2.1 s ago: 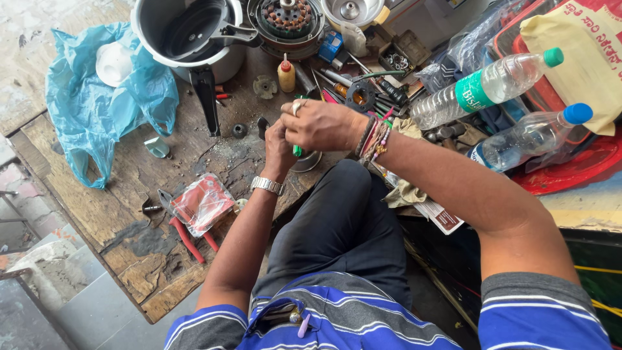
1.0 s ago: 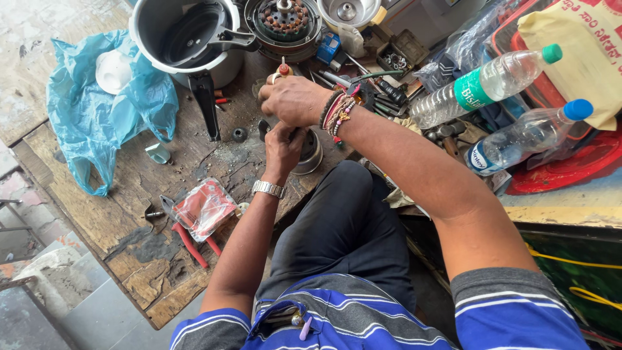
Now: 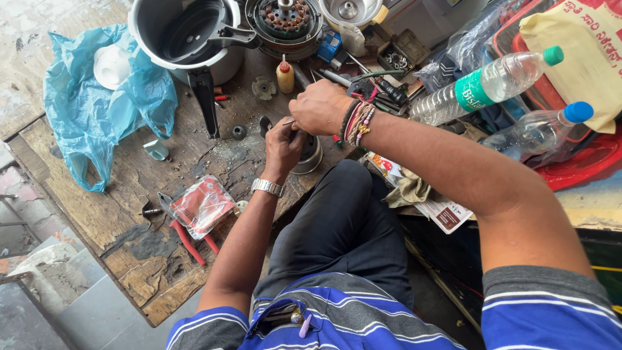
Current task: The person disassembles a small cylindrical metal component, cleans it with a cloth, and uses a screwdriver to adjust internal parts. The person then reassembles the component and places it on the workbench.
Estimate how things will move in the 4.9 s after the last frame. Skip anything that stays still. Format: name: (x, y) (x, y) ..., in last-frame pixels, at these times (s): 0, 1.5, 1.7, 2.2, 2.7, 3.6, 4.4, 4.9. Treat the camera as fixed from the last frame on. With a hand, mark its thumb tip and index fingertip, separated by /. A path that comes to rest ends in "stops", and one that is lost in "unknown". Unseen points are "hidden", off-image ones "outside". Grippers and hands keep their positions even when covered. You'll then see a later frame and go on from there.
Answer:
steel mixer jar with black base and handle: (306, 153) (303, 143) (301, 140) (303, 142) (304, 139) (305, 144) (310, 152) (309, 153)
metal tubular socket spanner: (293, 123) (301, 108) (338, 99) (315, 117) (304, 119) hidden (302, 108) (302, 114)
left hand: (304, 128)/(304, 124) (312, 131)/(288, 107) (325, 149)/(275, 125) (321, 153)/(269, 113) (320, 153)/(280, 108) (320, 152)/(295, 117) (304, 118)/(301, 113) (303, 123)/(300, 121)
right hand: (299, 117)/(306, 112) (302, 97)/(314, 94) (328, 93)/(341, 84) (314, 115)/(321, 104) (302, 119)/(308, 112) (295, 114)/(299, 114) (302, 121)/(317, 111) (305, 123)/(309, 101)

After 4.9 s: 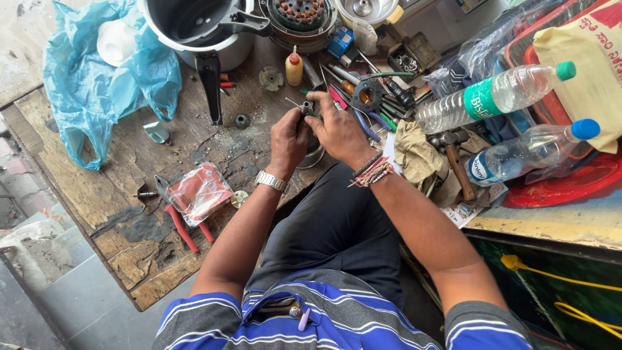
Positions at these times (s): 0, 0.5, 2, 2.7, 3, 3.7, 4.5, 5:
steel mixer jar with black base and handle: (311, 149) (306, 154) (311, 147) (313, 145) (315, 145) (314, 145) (303, 133) (307, 129)
bright green-handled screwdriver: (301, 108) (312, 116) (287, 83) (291, 84) (294, 89) (299, 100) hidden hidden
metal tubular socket spanner: (307, 109) (305, 112) hidden hidden hidden hidden (320, 81) (314, 107)
left hand: (307, 118)/(304, 115) (307, 117)/(308, 110) (311, 120)/(310, 112) (316, 120)/(315, 110) (319, 121)/(318, 113) (315, 116)/(309, 102) (320, 145)/(269, 105) (317, 142)/(280, 98)
right hand: (309, 118)/(316, 96) (320, 147)/(311, 106) (298, 96)/(297, 74) (307, 108)/(288, 88) (313, 106)/(301, 94) (312, 108)/(314, 99) (322, 84)/(327, 79) (316, 104)/(319, 95)

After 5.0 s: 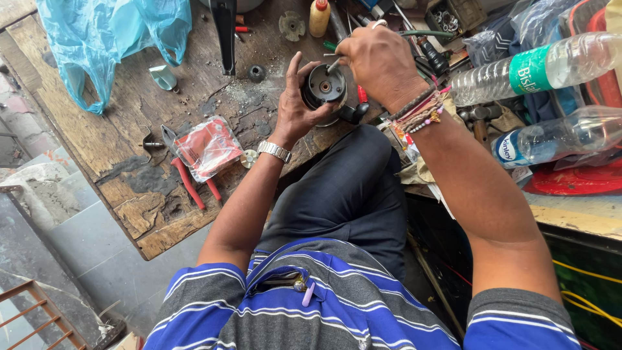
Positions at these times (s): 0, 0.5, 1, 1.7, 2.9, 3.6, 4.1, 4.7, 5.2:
steel mixer jar with black base and handle: (325, 89) (325, 90) (330, 102) (333, 105) (327, 115) (327, 106) stops
bright green-handled screwdriver: hidden hidden hidden (349, 64) (328, 47) (317, 83) (308, 82) (302, 30) (308, 43)
metal tubular socket spanner: (336, 64) (328, 75) (327, 67) (342, 59) hidden hidden hidden hidden (319, 77)
left hand: (333, 105)/(299, 51) (334, 105)/(300, 52) (337, 71)/(333, 67) (341, 71)/(341, 61) (333, 80)/(331, 71) (331, 78)/(330, 72) (326, 78)/(325, 74) (331, 74)/(327, 68) (335, 75)/(333, 67)
right hand: (339, 61)/(343, 51) (338, 60)/(337, 65) (336, 59)/(340, 59) (352, 91)/(355, 43) (338, 97)/(328, 81) (332, 73)/(333, 67) (321, 71)/(322, 69) (315, 57)/(297, 41) (323, 68)/(312, 66)

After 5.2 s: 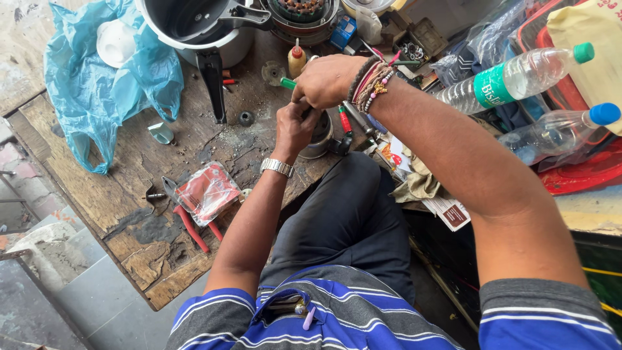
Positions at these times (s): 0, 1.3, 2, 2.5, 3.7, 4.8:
steel mixer jar with black base and handle: (317, 137) (317, 139) (315, 145) (311, 126) (296, 115) (315, 122)
bright green-handled screwdriver: (291, 85) (323, 66) hidden hidden hidden hidden
metal tubular socket spanner: (305, 113) (306, 113) (326, 97) (341, 84) (369, 90) (314, 109)
left hand: (320, 109)/(317, 102) (316, 111)/(313, 105) (319, 113)/(312, 107) (303, 132)/(282, 117) (280, 100)/(262, 74) (326, 139)/(314, 100)
right hand: (307, 105)/(296, 104) (312, 104)/(314, 98) (308, 95)/(313, 96) (341, 75)/(353, 77) (373, 82)/(376, 77) (317, 93)/(318, 96)

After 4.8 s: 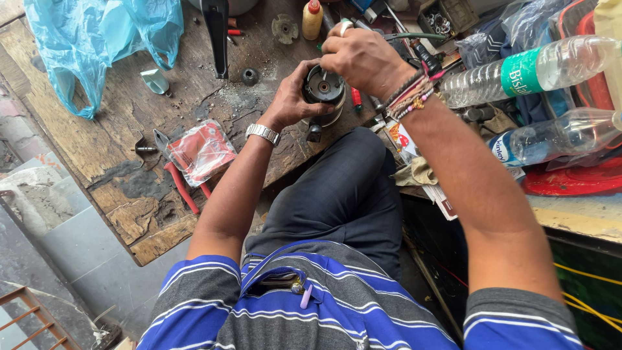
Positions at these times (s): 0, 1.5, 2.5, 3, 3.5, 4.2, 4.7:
steel mixer jar with black base and handle: (323, 91) (327, 106) (324, 109) (325, 106) stops
bright green-handled screwdriver: hidden (327, 54) (334, 66) (329, 56) (338, 59) (338, 93) (336, 92)
metal tubular socket spanner: (324, 76) (324, 58) (329, 59) (327, 55) (330, 53) (313, 72) (317, 75)
left hand: (332, 111)/(324, 67) (328, 71)/(326, 68) (326, 70)/(330, 56) (330, 67)/(315, 35) (328, 65)/(329, 38) (326, 69)/(308, 42) (328, 73)/(326, 67)
right hand: (329, 58)/(330, 62) (325, 62)/(342, 57) (340, 92)/(339, 45) (331, 82)/(339, 69) (348, 72)/(328, 62) (331, 72)/(327, 59) (335, 72)/(340, 66)

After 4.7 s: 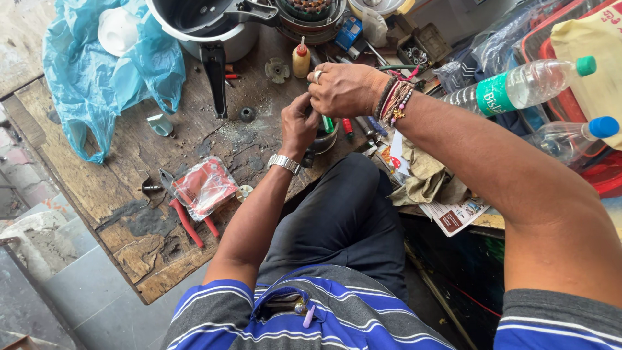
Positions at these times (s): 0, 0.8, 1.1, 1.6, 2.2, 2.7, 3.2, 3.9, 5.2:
steel mixer jar with black base and handle: (323, 135) (324, 135) (322, 137) (321, 118) (328, 124) (320, 116) (317, 119) (321, 119) (329, 124)
bright green-handled screwdriver: (328, 122) (291, 92) (292, 76) (316, 57) (327, 86) (332, 70) (313, 96) (312, 85) hidden
metal tubular socket spanner: (309, 108) hidden hidden (327, 79) (338, 97) (342, 84) (324, 101) (326, 95) (325, 80)
left hand: (320, 105)/(317, 100) (320, 103)/(316, 94) (321, 107)/(314, 102) (338, 129)/(313, 89) (343, 142)/(306, 98) (336, 128)/(298, 80) (329, 133)/(299, 82) (335, 131)/(323, 93) (339, 102)/(335, 92)
right hand: (325, 105)/(330, 98) (315, 96)/(318, 89) (300, 88)/(312, 84) (319, 69)/(343, 63) (340, 91)/(345, 82) (343, 77)/(353, 72) (323, 98)/(335, 91) (326, 92)/(336, 90) (333, 82)/(326, 76)

